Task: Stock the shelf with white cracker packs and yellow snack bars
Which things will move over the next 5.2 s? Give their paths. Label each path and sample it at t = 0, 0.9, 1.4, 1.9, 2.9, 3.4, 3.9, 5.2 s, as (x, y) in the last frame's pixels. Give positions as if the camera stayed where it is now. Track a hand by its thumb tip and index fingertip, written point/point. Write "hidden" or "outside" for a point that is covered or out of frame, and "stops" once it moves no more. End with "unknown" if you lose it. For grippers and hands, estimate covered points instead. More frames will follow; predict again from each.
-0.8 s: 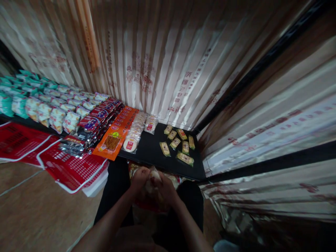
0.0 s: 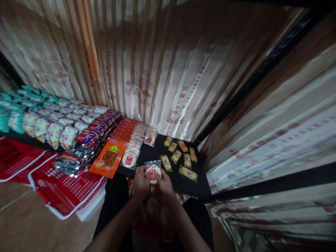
white cracker pack with red label: (153, 173) (150, 149) (150, 143) stops
left hand: (147, 173)/(148, 169) (149, 159)/(150, 150) (148, 156)/(149, 147) (148, 156)/(149, 146) (157, 189)/(160, 187) unknown
right hand: (154, 171)/(153, 169) (153, 152)/(151, 152) (153, 146)/(151, 145) (154, 145)/(154, 143) (161, 176)/(155, 172) (166, 216)/(160, 208) (163, 216)/(157, 206) (158, 182)/(155, 178)

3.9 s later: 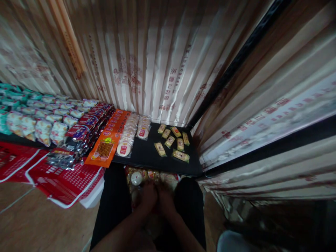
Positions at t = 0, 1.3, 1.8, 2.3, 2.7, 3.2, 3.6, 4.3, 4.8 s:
white cracker pack with red label: hidden (149, 169) (147, 154) (143, 142) (142, 137) stops
left hand: (151, 187)/(155, 185) (143, 167)/(142, 162) (142, 151)/(140, 147) (143, 148)/(140, 140) (143, 149)/(142, 140) (142, 148)/(143, 138) (142, 148)/(142, 139) (149, 158)/(150, 155) (151, 189)/(155, 183)
right hand: (159, 194)/(153, 187) (152, 165)/(149, 163) (151, 157)/(150, 154) (149, 146)/(146, 145) (148, 139)/(147, 136) (148, 138)/(148, 131) (147, 138)/(148, 133) (150, 151)/(149, 142) (158, 189)/(152, 181)

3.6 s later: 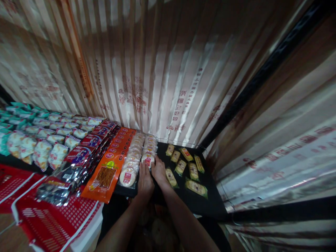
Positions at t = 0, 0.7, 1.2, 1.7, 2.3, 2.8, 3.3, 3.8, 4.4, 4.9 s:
white cracker pack with red label: hidden hidden hidden hidden (151, 228) (152, 213) (144, 213) (148, 208) (151, 174) (147, 167)
left hand: (148, 176)/(148, 163) (157, 191)/(159, 186) (160, 236)/(165, 225) (145, 238)/(146, 237) (149, 216)/(150, 213) (149, 210)/(148, 211) (141, 212)/(141, 210) (144, 201)/(144, 202) (150, 195)/(151, 178) (147, 185)/(147, 171)
right hand: (154, 162)/(155, 155) (158, 183)/(156, 170) (170, 237)/(161, 222) (156, 245)/(148, 234) (153, 232)/(151, 226) (156, 224)/(154, 212) (145, 240)/(145, 215) (156, 211)/(155, 200) (155, 179)/(155, 178) (152, 170)/(152, 170)

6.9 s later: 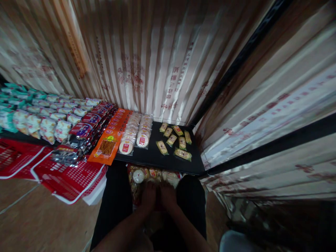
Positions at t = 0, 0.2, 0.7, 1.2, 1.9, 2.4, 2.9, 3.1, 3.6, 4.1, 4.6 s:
white cracker pack with red label: hidden hidden (152, 181) (151, 174) (150, 165) (147, 159) (145, 150) (143, 147) stops
left hand: (151, 191)/(157, 187) (150, 190)/(155, 190) (145, 174)/(147, 176) (144, 165)/(144, 166) (144, 164)/(141, 162) (143, 158)/(144, 156) (141, 158)/(143, 151) (141, 160)/(144, 152) (141, 160)/(143, 153) (140, 162)/(143, 153) (150, 180)/(152, 178)
right hand: (163, 189)/(159, 187) (162, 190)/(158, 188) (157, 180)/(154, 180) (153, 181)/(150, 172) (155, 168)/(155, 165) (151, 161)/(152, 159) (149, 152)/(149, 152) (147, 150)/(147, 150) (147, 148)/(147, 148) (146, 149)/(147, 146) (155, 171)/(150, 170)

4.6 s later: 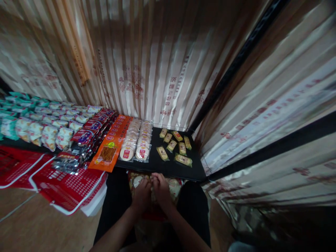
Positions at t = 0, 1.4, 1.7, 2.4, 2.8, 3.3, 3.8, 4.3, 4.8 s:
white cracker pack with red label: hidden (149, 192) (150, 188) (150, 178) (146, 176) (144, 171) (142, 160) (142, 156) (143, 151)
left hand: (151, 188)/(154, 185) (148, 196)/(150, 193) (147, 192)/(148, 186) (144, 180)/(146, 177) (144, 181)/(144, 177) (140, 171)/(143, 165) (139, 170)/(142, 162) (140, 169)/(144, 160) (142, 164)/(145, 155)
right hand: (156, 178)/(151, 176) (157, 189)/(151, 188) (155, 188)/(150, 183) (154, 181)/(156, 184) (149, 186)/(150, 193) (148, 172)/(149, 171) (146, 159)/(147, 162) (146, 158)/(148, 155) (147, 155)/(149, 150)

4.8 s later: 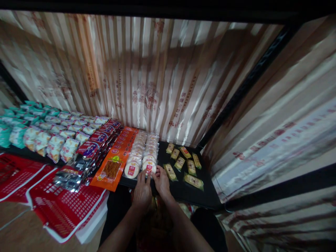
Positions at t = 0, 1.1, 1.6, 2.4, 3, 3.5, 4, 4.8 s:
white cracker pack with red label: hidden hidden hidden hidden (152, 214) (148, 218) (139, 198) (131, 176)
left hand: (148, 184)/(151, 173) (148, 214)/(153, 209) (142, 198)/(139, 189) (145, 204)/(146, 199) (146, 211)/(148, 206) (140, 214)/(141, 205) (132, 194)/(132, 188) (127, 177)/(124, 167)
right hand: (153, 173)/(155, 167) (157, 206)/(152, 203) (151, 198)/(149, 199) (152, 207)/(145, 201) (160, 205)/(157, 208) (152, 212)/(151, 211) (143, 199)/(143, 198) (137, 176)/(136, 177)

